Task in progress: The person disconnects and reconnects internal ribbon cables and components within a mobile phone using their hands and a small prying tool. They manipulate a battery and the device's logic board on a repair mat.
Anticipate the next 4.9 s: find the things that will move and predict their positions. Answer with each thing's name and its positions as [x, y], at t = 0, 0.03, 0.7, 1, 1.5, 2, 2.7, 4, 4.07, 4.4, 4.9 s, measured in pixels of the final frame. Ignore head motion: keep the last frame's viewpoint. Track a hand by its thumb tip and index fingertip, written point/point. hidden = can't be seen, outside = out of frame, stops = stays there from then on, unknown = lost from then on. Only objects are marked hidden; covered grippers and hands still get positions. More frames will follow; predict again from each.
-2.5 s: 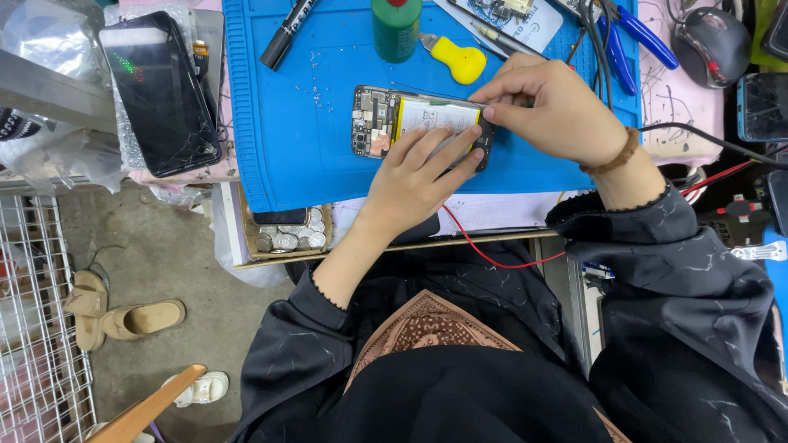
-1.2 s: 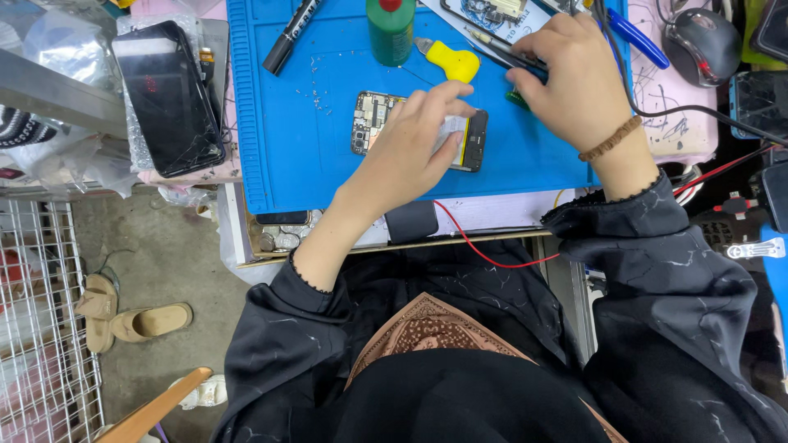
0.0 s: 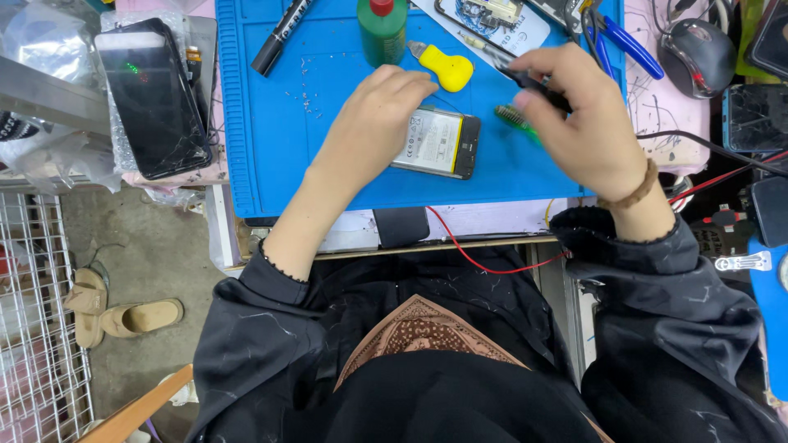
black tweezers: [544, 91] [540, 93] [508, 133] [508, 133] [510, 134] [508, 135] [502, 130] [478, 130] [477, 130] [472, 127] [453, 123]
left hand: [406, 107]/[430, 85] [405, 105]/[430, 84] [406, 95]/[412, 94] [406, 95]/[414, 93] [409, 97]/[415, 95] [400, 122]/[418, 119] [397, 120]/[413, 114] [384, 119]/[398, 112] [382, 118]/[397, 111] [379, 115]/[392, 108] [374, 115]/[385, 108]
right hand: [523, 101]/[515, 69] [523, 108]/[513, 76] [506, 137]/[492, 123] [504, 138]/[491, 123] [507, 136]/[494, 120] [505, 137]/[490, 121] [499, 127]/[484, 115] [469, 125]/[455, 117] [468, 125]/[453, 117] [465, 122]/[449, 114] [445, 120]/[431, 110]

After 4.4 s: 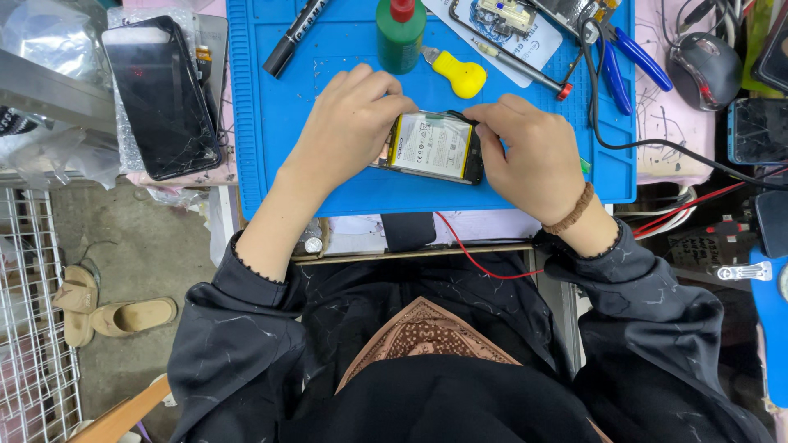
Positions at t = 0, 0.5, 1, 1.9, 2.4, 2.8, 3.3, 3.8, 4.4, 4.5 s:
black tweezers: [490, 130] [471, 125] [470, 130] [466, 128] [466, 129] [466, 131] [468, 130] [476, 131] [501, 125] [500, 127]
right hand: [483, 125]/[467, 117] [462, 122]/[449, 112] [470, 136]/[450, 118] [460, 129]/[445, 119] [463, 130]/[447, 115] [467, 137]/[446, 117] [468, 137]/[447, 114] [476, 139]/[455, 117] [495, 130]/[479, 115] [496, 130]/[482, 115]

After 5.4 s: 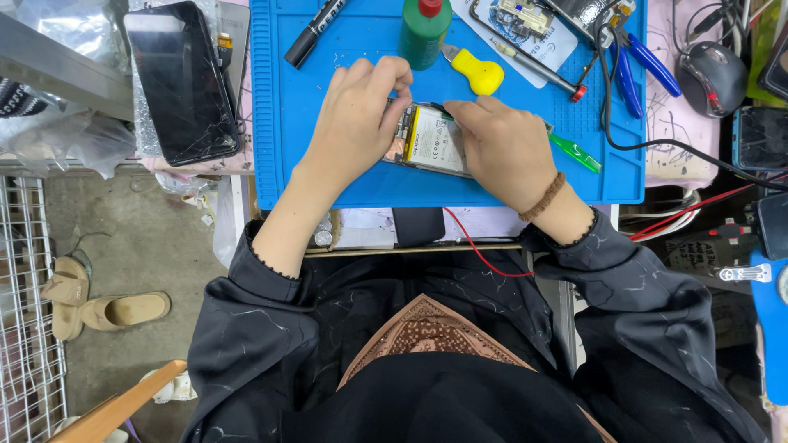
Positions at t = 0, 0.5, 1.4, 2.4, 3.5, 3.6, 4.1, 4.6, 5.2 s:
left hand: [407, 98]/[406, 80] [409, 102]/[407, 94] [380, 103]/[397, 75] [383, 113]/[401, 104] [388, 112]/[397, 106] [391, 111]/[398, 106] [406, 106]/[405, 98] stops
right hand: [465, 122]/[447, 107] [464, 129]/[446, 111] [461, 141]/[442, 109] [462, 141]/[443, 107] [450, 125]/[446, 101] [446, 125]/[443, 100] [447, 121]/[447, 111] [450, 123]/[454, 101] [453, 119]/[449, 110]

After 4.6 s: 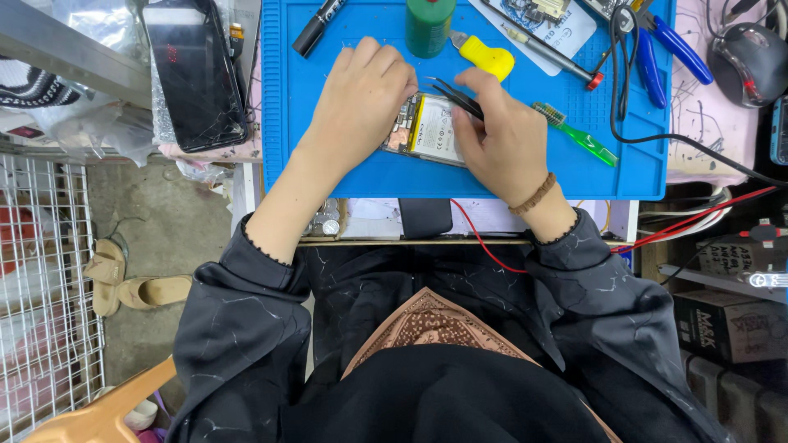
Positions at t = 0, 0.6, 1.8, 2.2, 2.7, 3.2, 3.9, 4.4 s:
left hand: [413, 89]/[406, 84] [412, 88]/[404, 84] [412, 88]/[405, 82] [392, 94]/[401, 87] [391, 92]/[399, 88] [391, 98]/[401, 91] stops
right hand: [454, 111]/[459, 87] [458, 107]/[454, 97] [459, 102]/[448, 95] [459, 98]/[452, 94] [454, 96]/[452, 93] [456, 94]/[451, 91] [460, 93]/[452, 91] [464, 100]/[448, 89]

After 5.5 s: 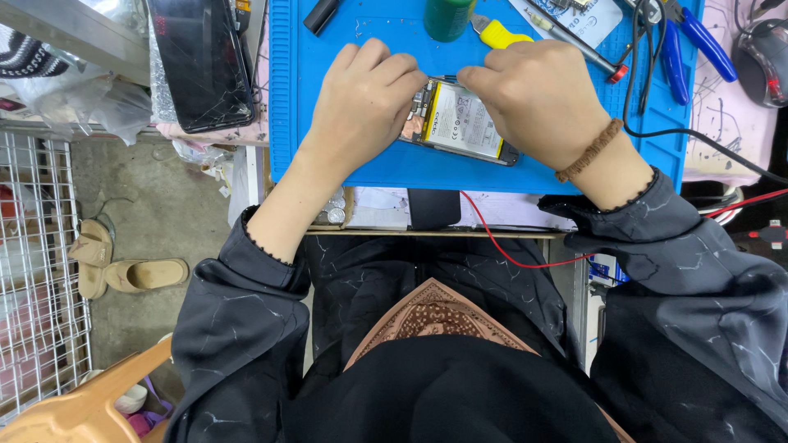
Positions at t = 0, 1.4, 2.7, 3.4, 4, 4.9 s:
opened phone with exposed battery: [453, 118] [454, 116] [457, 118] [443, 81] [437, 112] [454, 125]
black tweezers: [485, 85] [484, 83] [501, 78] [505, 79] stops
left hand: [411, 92]/[421, 79] [403, 81]/[417, 75] [419, 156]/[418, 55] [426, 117]/[393, 31] [456, 111]/[428, 75] [487, 145]/[453, 81]
right hand: [484, 91]/[471, 83] [483, 90]/[472, 82] [483, 88]/[478, 63] [436, 131]/[469, 48] [494, 101]/[492, 82] [509, 107]/[509, 93]

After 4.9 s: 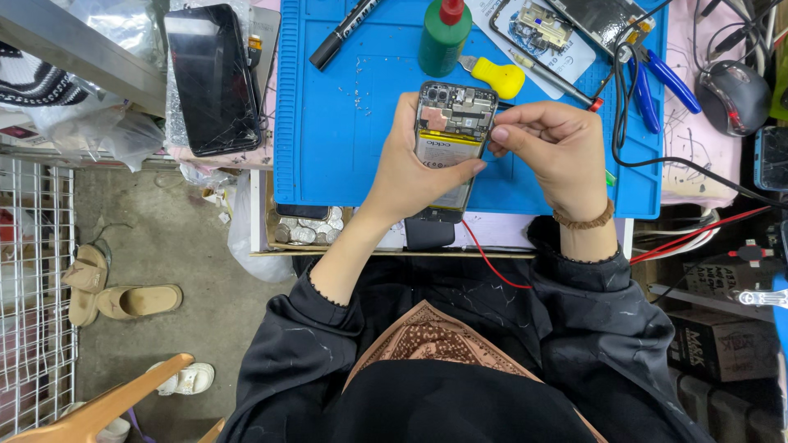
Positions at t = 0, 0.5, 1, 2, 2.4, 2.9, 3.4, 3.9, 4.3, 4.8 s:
right hand: [500, 132]/[500, 119] [500, 126]/[499, 119] [492, 135]/[497, 123] [491, 126]/[496, 119] [494, 137]/[493, 136] [497, 137]/[499, 139] stops

